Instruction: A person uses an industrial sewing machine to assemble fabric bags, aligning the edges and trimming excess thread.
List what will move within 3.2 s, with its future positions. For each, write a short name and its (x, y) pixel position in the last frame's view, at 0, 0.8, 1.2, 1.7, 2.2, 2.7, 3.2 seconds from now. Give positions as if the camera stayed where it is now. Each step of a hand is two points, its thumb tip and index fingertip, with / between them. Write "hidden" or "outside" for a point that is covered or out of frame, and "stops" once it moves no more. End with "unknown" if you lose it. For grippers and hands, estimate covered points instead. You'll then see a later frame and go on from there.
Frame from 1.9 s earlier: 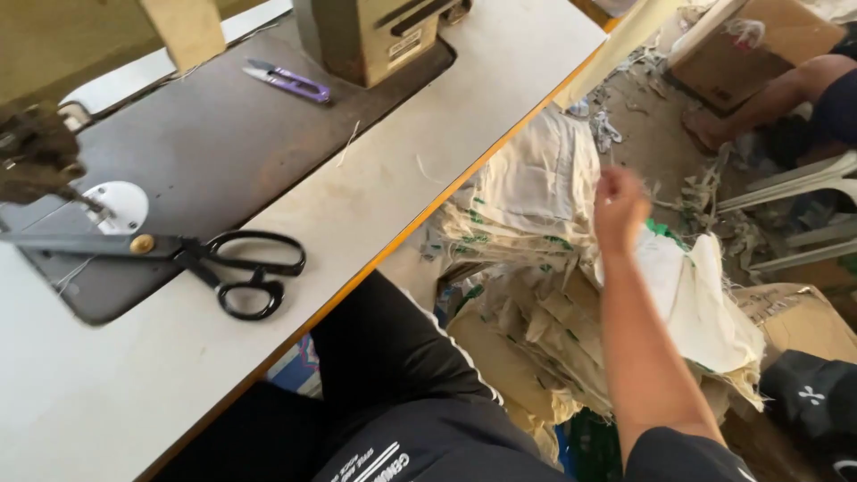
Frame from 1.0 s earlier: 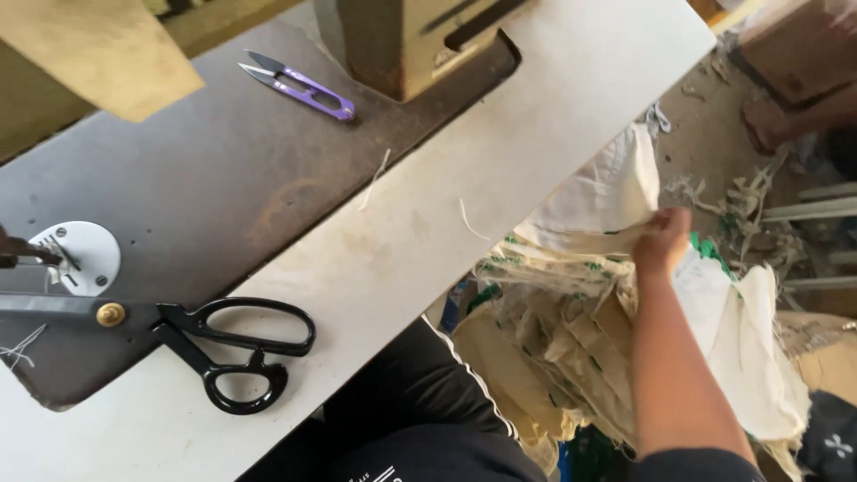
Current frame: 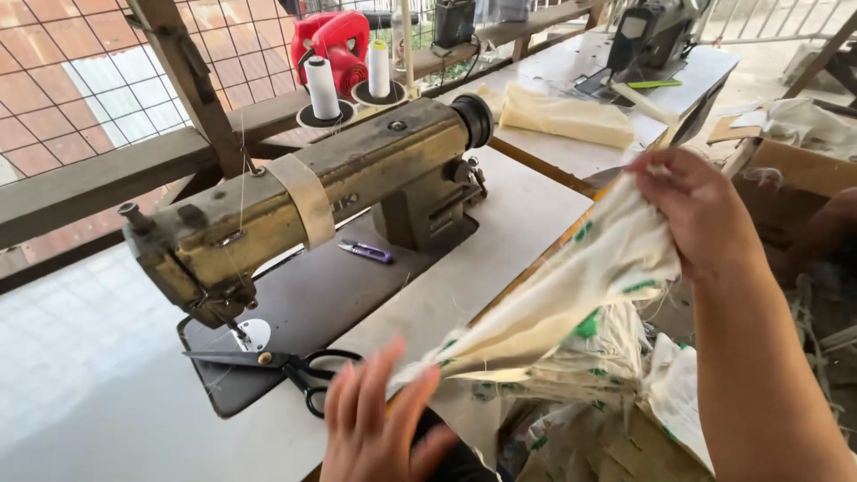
white fabric piece with green marks: (562, 295) (355, 405) (331, 451) (370, 346) outside outside outside
left hand: (437, 436)/(417, 385) (194, 444)/(212, 423) outside (152, 442)/(155, 389) outside outside outside
right hand: (638, 177)/(635, 170) (449, 306)/(449, 309) (355, 347)/(369, 299) (490, 199)/(490, 193) outside outside outside

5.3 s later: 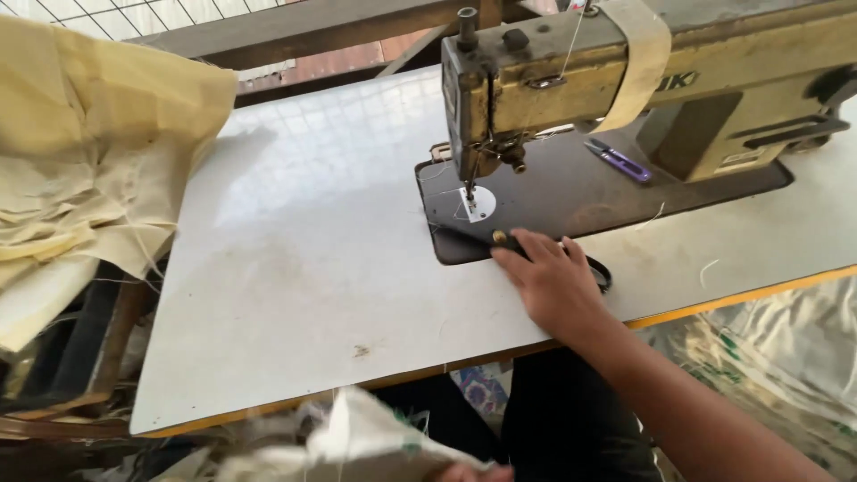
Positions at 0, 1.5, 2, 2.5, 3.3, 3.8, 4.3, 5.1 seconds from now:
white fabric piece with green marks: (355, 442) hidden hidden hidden (483, 393) stops
large black-handled scissors: (509, 245) hidden hidden (627, 202) stops
cream fabric bag: (94, 208) (94, 208) (83, 200) (89, 97) (323, 291) (306, 282) (262, 295) (225, 297)
left hand: outside/(488, 477) (70, 198)/(54, 181) (50, 164)/(60, 171) (139, 146)/(160, 127) outside/(234, 466) (306, 298)/(309, 279) (354, 211)/(350, 213) (338, 205)/(330, 187)

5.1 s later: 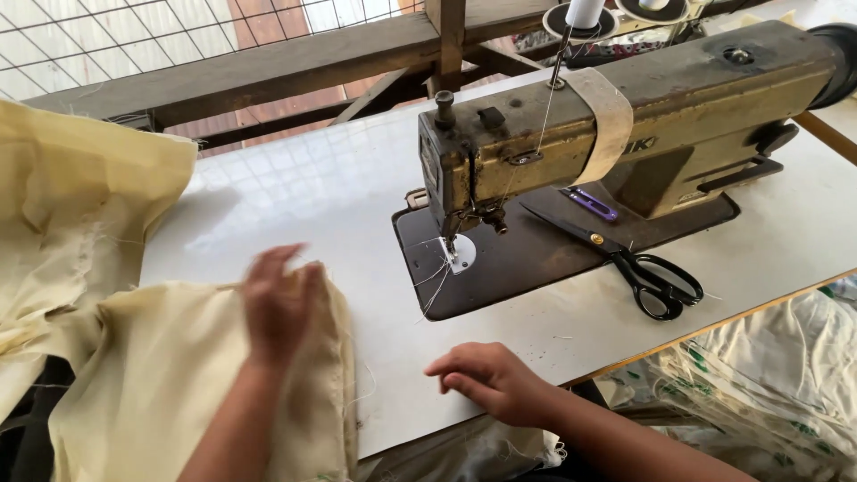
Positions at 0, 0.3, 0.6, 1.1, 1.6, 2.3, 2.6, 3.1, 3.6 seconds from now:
cream fabric bag: (208, 382) (218, 351) stops
left hand: (323, 267)/(313, 249) (451, 269)/(439, 258) (442, 268)/(434, 270) (443, 270)/(438, 273) (446, 290)/(438, 292) (430, 289)/(435, 298) (425, 286)/(437, 295) (434, 292)/(430, 300) (361, 207)/(365, 197)
right hand: (445, 376)/(426, 372) (478, 350)/(459, 348) (423, 301)/(412, 285) (447, 322)/(438, 318) (485, 286)/(455, 268) (426, 282)/(408, 257) (419, 274)/(401, 251) (443, 335)/(438, 337) (456, 309)/(456, 270)

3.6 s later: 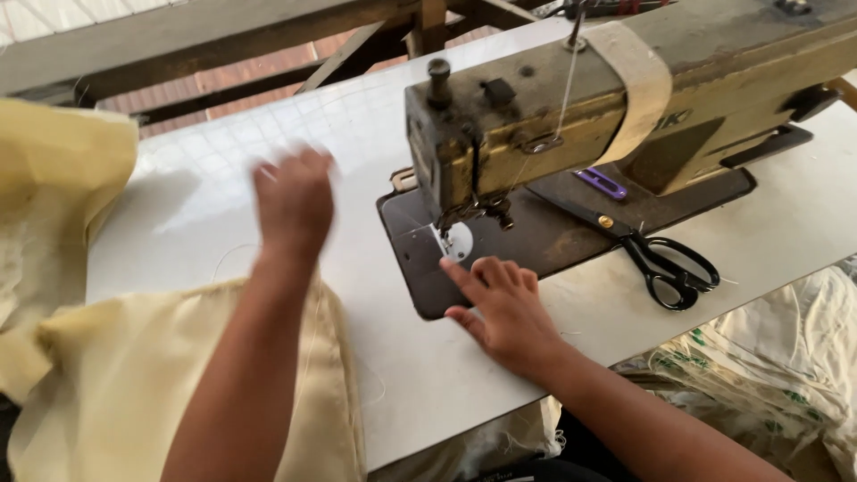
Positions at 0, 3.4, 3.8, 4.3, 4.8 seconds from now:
cream fabric bag: (188, 386) (131, 147) (199, 295) (194, 298) (171, 290)
left hand: (337, 195)/(341, 183) outside outside/(109, 479) (141, 455)/(129, 427) outside
right hand: (451, 312)/(449, 266) outside (527, 411)/(500, 396) (335, 279)/(320, 266) (309, 222)/(295, 222)

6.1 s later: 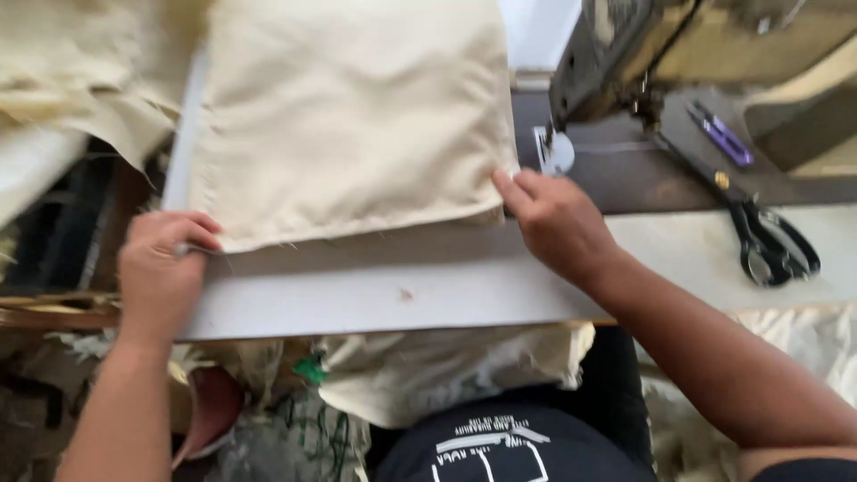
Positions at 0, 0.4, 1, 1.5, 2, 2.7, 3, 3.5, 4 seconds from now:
white fabric piece with green marks: (449, 370) (469, 356) (478, 387) (513, 429) outside outside outside outside (462, 406)
cream fabric bag: (355, 120) (379, 156) stops
left hand: (189, 248)/(209, 247) (429, 397)/(440, 372) (376, 355)/(378, 343) (487, 395)/(488, 364) unknown
right hand: (528, 193)/(495, 167) (587, 371)/(562, 361) (539, 349)/(519, 346) (589, 393)/(562, 367) outside outside (445, 427)/(417, 349) (416, 446)/(406, 431) (567, 281)/(549, 284)

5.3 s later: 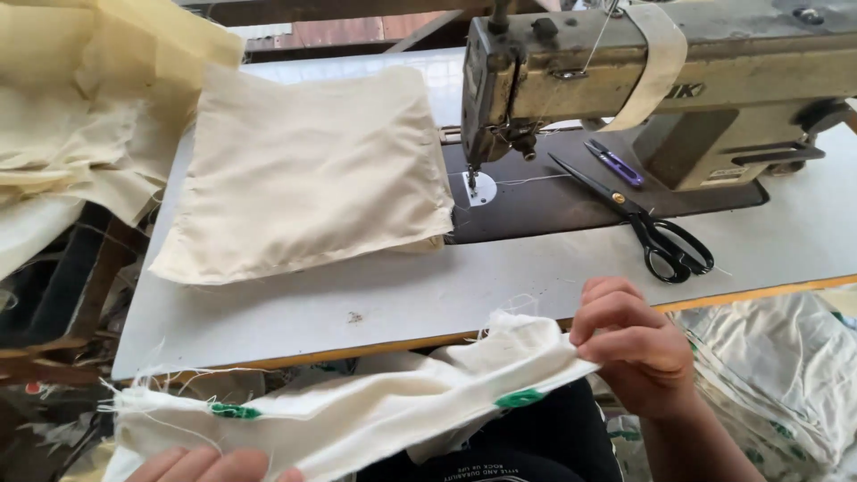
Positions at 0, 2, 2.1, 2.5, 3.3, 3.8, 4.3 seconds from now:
white fabric piece with green marks: (375, 408) (409, 408) (393, 416) (418, 409) (351, 424) (313, 417) (368, 358)
right hand: (582, 354)/(574, 353) outside/(441, 478) (458, 479)/(441, 474) (485, 363)/(485, 367) (519, 296)/(522, 299) (465, 327)/(472, 342) (465, 296)/(469, 293)

